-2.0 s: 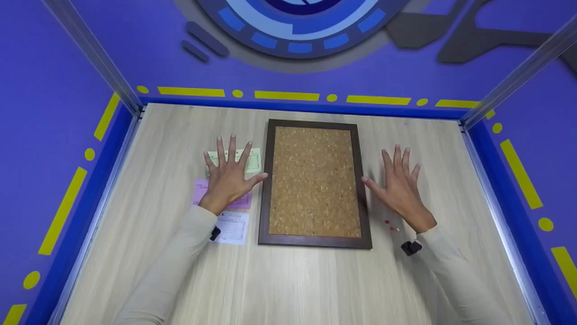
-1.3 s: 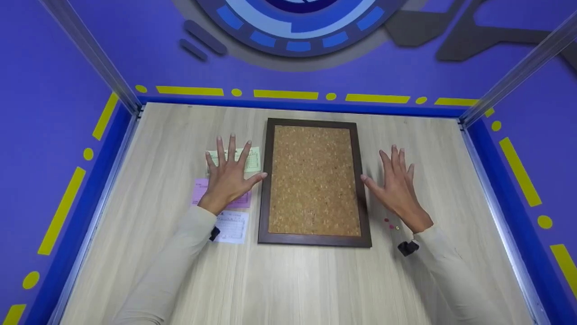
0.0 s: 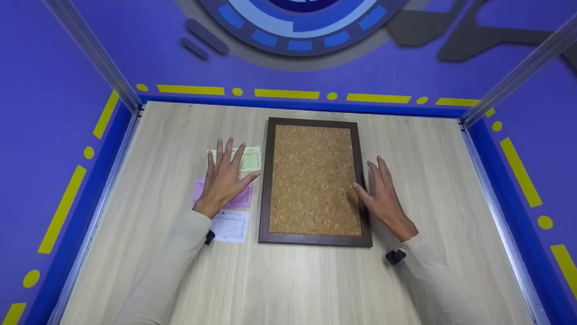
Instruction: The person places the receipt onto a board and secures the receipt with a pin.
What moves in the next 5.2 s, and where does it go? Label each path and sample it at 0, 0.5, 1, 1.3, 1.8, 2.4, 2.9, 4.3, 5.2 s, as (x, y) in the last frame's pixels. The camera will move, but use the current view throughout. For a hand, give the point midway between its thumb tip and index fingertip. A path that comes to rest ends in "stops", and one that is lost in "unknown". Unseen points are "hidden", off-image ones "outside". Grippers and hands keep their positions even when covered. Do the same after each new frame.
left hand: (255, 162) (253, 163) (248, 167) (246, 166) (242, 168) (237, 171) (231, 172) (216, 176) (207, 182)
right hand: (364, 177) (360, 182) (357, 185) (358, 186) (358, 189) stops

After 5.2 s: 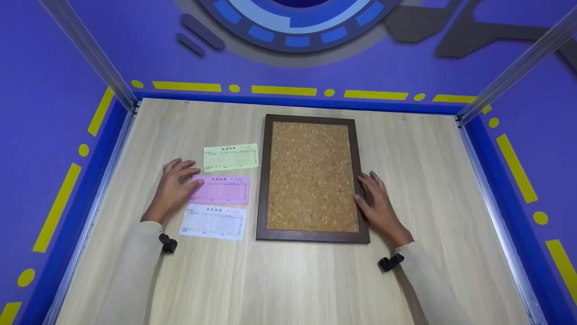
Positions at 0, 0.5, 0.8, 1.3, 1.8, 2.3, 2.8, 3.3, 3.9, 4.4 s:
pink paper receipt: (219, 190) (219, 190) (219, 188) (218, 184) (220, 185) (222, 186) (223, 186) (225, 185) (227, 185) (230, 182)

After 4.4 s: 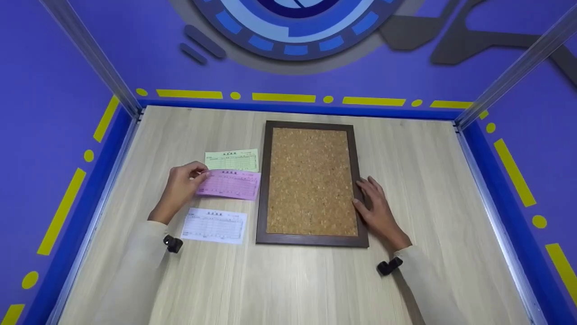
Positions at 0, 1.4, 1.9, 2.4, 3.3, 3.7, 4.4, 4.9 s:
pink paper receipt: (229, 184) (231, 181) (232, 178) (234, 176) (239, 173) (245, 172) (258, 168) (267, 167)
left hand: (213, 176) (215, 173) (216, 171) (219, 170) (223, 166) (228, 165) (242, 161) (250, 160)
right hand: (358, 194) (358, 193) (358, 194) (359, 193) (359, 191) (356, 190) (351, 188) (347, 186)

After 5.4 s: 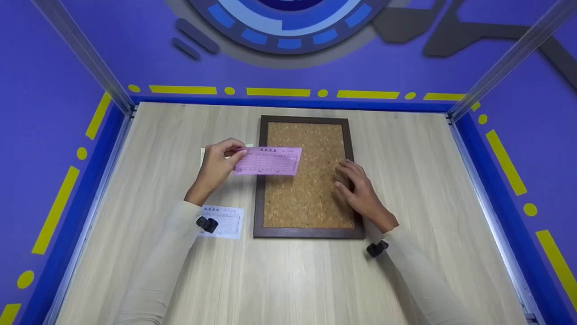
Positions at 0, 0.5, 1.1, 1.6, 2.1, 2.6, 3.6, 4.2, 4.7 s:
pink paper receipt: (269, 161) (273, 160) (281, 156) (286, 157) (292, 156) (297, 156) (303, 153) stops
left hand: (250, 154) (255, 154) (261, 151) (266, 151) (273, 151) (276, 149) (280, 143) (283, 142) (285, 142)
right hand: (339, 178) (333, 177) (324, 174) (322, 172) (321, 172) (326, 174) (331, 172) stops

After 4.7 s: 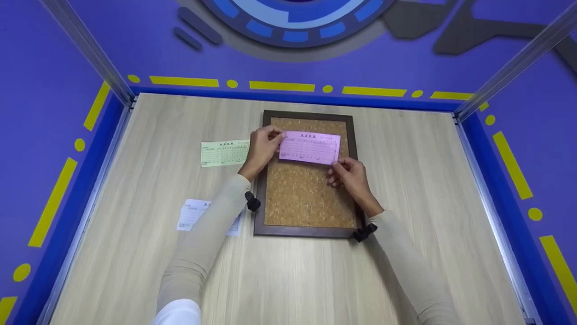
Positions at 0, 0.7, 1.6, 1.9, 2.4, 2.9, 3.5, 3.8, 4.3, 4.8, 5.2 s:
right hand: (334, 168) (335, 164) (336, 163) (336, 163) (337, 164) (336, 164) (339, 164) (348, 163) (368, 164) (378, 169) (382, 175)

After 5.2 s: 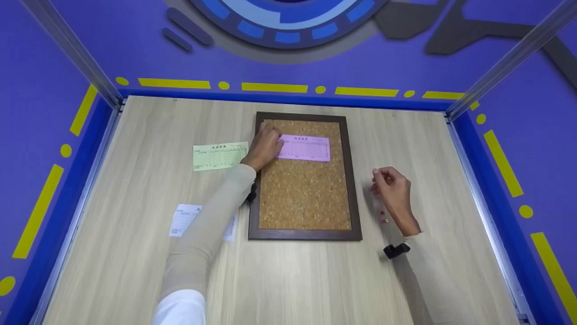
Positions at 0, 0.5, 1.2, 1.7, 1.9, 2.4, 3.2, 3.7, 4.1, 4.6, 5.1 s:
right hand: (376, 176) (379, 180) (377, 188) (377, 194) (379, 195) (382, 202) (384, 210) (385, 214) (385, 216) (384, 216) (383, 209)

